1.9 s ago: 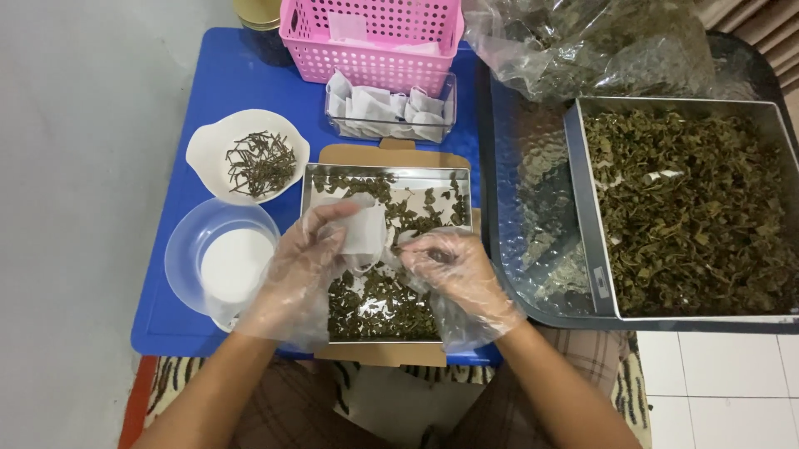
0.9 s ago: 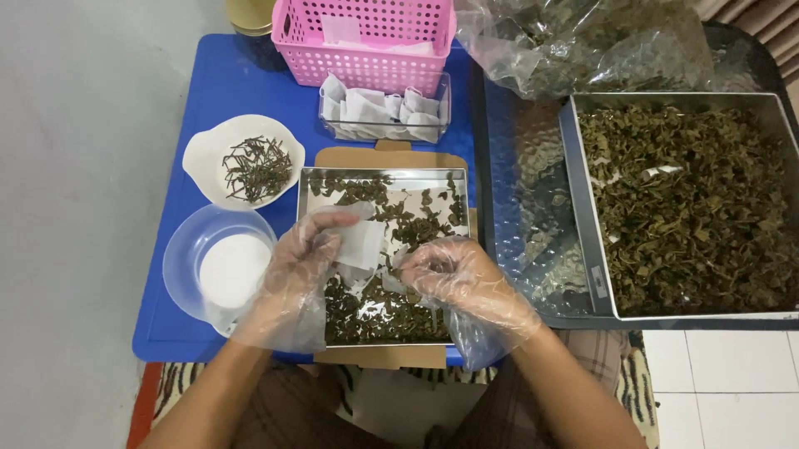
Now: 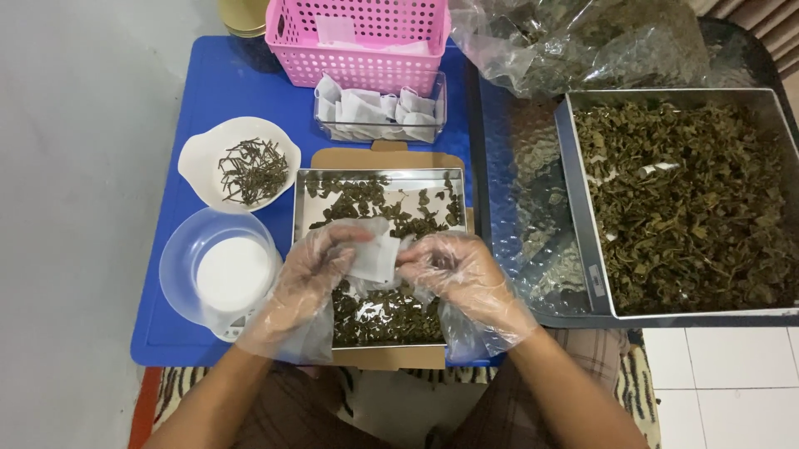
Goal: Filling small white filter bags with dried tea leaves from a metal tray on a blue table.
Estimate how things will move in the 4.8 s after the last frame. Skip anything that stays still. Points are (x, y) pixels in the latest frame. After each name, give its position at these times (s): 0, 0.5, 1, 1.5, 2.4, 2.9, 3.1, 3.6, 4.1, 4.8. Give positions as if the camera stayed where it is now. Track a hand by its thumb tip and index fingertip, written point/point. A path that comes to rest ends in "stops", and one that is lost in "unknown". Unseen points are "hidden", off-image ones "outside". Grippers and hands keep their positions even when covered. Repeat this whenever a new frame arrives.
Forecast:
left hand: (344, 257)/(365, 234) (352, 259)/(371, 229) (351, 268)/(370, 221) (361, 260)/(363, 228) (386, 282)/(369, 226) (400, 278)/(366, 216) (398, 286)/(372, 226) (393, 292)/(373, 232) (396, 277)/(368, 227) (383, 273)/(372, 230)
right hand: (401, 269)/(404, 260) (400, 255)/(410, 241) (403, 259)/(407, 248) (396, 267)/(401, 247) (408, 258)/(414, 239) (410, 263)/(419, 254) (408, 264)/(414, 251) (403, 272)/(404, 261) (399, 265)/(409, 250) (389, 274)/(400, 262)

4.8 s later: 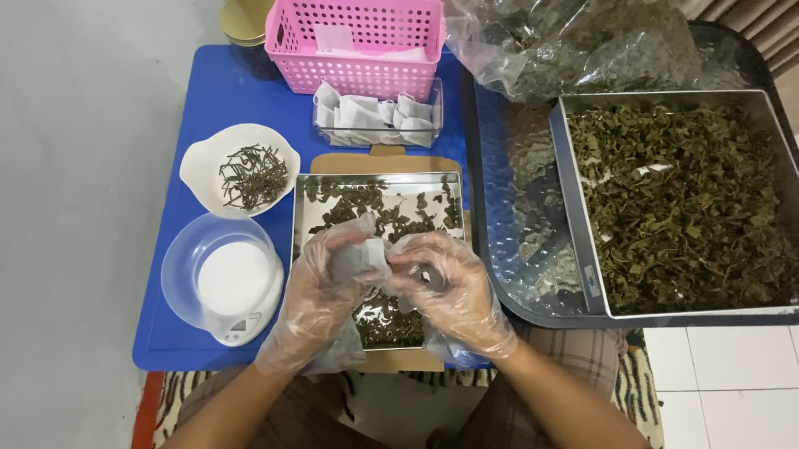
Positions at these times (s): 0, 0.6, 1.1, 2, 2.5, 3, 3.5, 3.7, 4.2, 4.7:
small white filter bag: (361, 259) (375, 287) (368, 293) (381, 257) (383, 258) (379, 259) (370, 259) (370, 260) (375, 259) (383, 256)
left hand: (378, 278)/(367, 236) (336, 288)/(350, 260) (362, 282)/(353, 257) (360, 282)/(356, 259) (334, 262)/(327, 256) (357, 271)/(353, 254) (374, 272)/(368, 260) (341, 267)/(339, 269) (368, 274)/(367, 254) (359, 274)/(355, 261)
right hand: (384, 279)/(394, 266) (396, 270)/(397, 258) (388, 286)/(384, 273) (401, 269)/(404, 260) (396, 274)/(397, 258) (392, 274)/(394, 258) (387, 278)/(397, 262) (390, 276)/(405, 258) (392, 271)/(407, 266) (397, 266)/(407, 261)

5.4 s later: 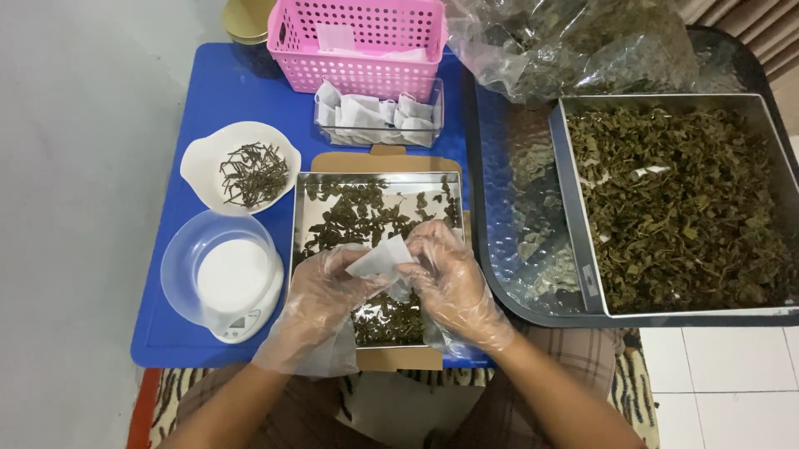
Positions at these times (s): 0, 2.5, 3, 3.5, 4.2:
small white filter bag: (382, 261) (348, 229) (339, 224) (340, 227) (374, 257)
left hand: (380, 277)/(376, 255) (324, 234)/(325, 227) (320, 233)/(317, 228) (324, 236)/(317, 226) (381, 273)/(378, 253)
right hand: (395, 266)/(409, 266) (441, 243)/(428, 233) (442, 243)/(430, 233) (424, 227)/(418, 220) (388, 257)/(392, 254)

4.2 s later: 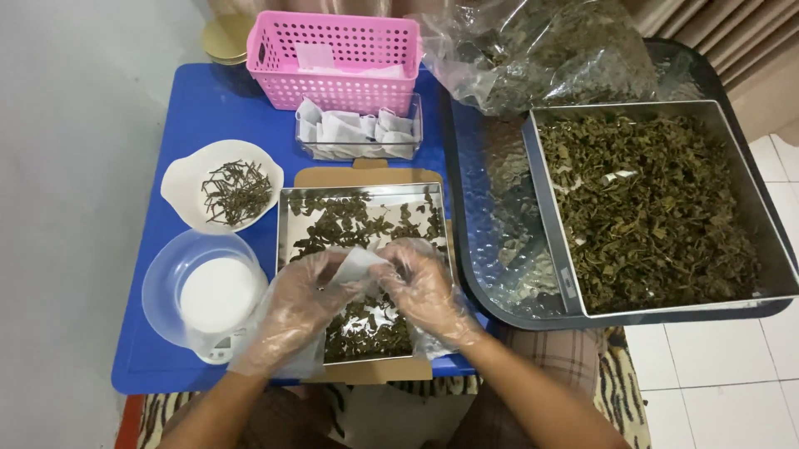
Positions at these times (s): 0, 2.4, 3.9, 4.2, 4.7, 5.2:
small white filter bag: (358, 266) (323, 248) (323, 250) (322, 249) (325, 251) (341, 262)
left hand: (365, 281)/(362, 262) (345, 275)/(339, 241) (345, 276)/(343, 234) (358, 268)/(340, 241) (353, 272)/(339, 247) (351, 273)/(346, 255)
right hand: (373, 266)/(376, 262) (395, 245)/(397, 246) (388, 244)/(392, 247) (394, 242)/(388, 248) (372, 250)/(365, 257) (373, 261)/(376, 252)

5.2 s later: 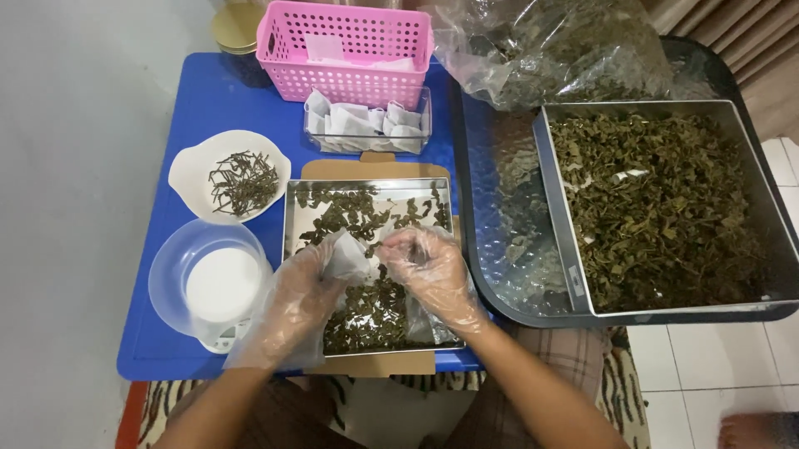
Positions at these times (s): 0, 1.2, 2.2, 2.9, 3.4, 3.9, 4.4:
small white filter bag: (346, 257) (355, 263) (359, 253) (361, 258) (360, 258) (363, 258) (369, 260)
left hand: (357, 268)/(352, 250) (352, 277)/(363, 256) (339, 264)/(341, 246) (362, 279)/(358, 257) (352, 288)/(356, 257) (367, 276)/(368, 256) (375, 273)/(375, 258)
right hand: (379, 257)/(382, 248) (370, 278)/(371, 260) (377, 263)/(386, 254) (374, 266)/(388, 256) (377, 267)/(387, 263) (374, 265)/(385, 262) (368, 268)/(380, 264)

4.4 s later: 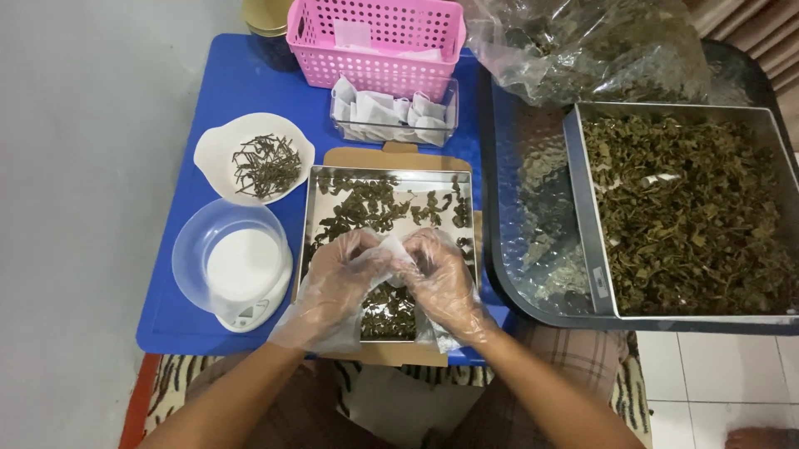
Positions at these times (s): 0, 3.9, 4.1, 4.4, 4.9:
small white filter bag: (390, 252) (347, 228) (352, 234) (370, 240) (368, 242)
left hand: (395, 266)/(396, 250) (370, 250)/(364, 216) (366, 252)/(360, 222) (369, 259)/(377, 229) (364, 262)/(370, 242)
right hand: (389, 260)/(400, 256) (420, 239)/(410, 227) (400, 228)/(393, 230) (397, 240)/(406, 226) (410, 239)/(411, 234)

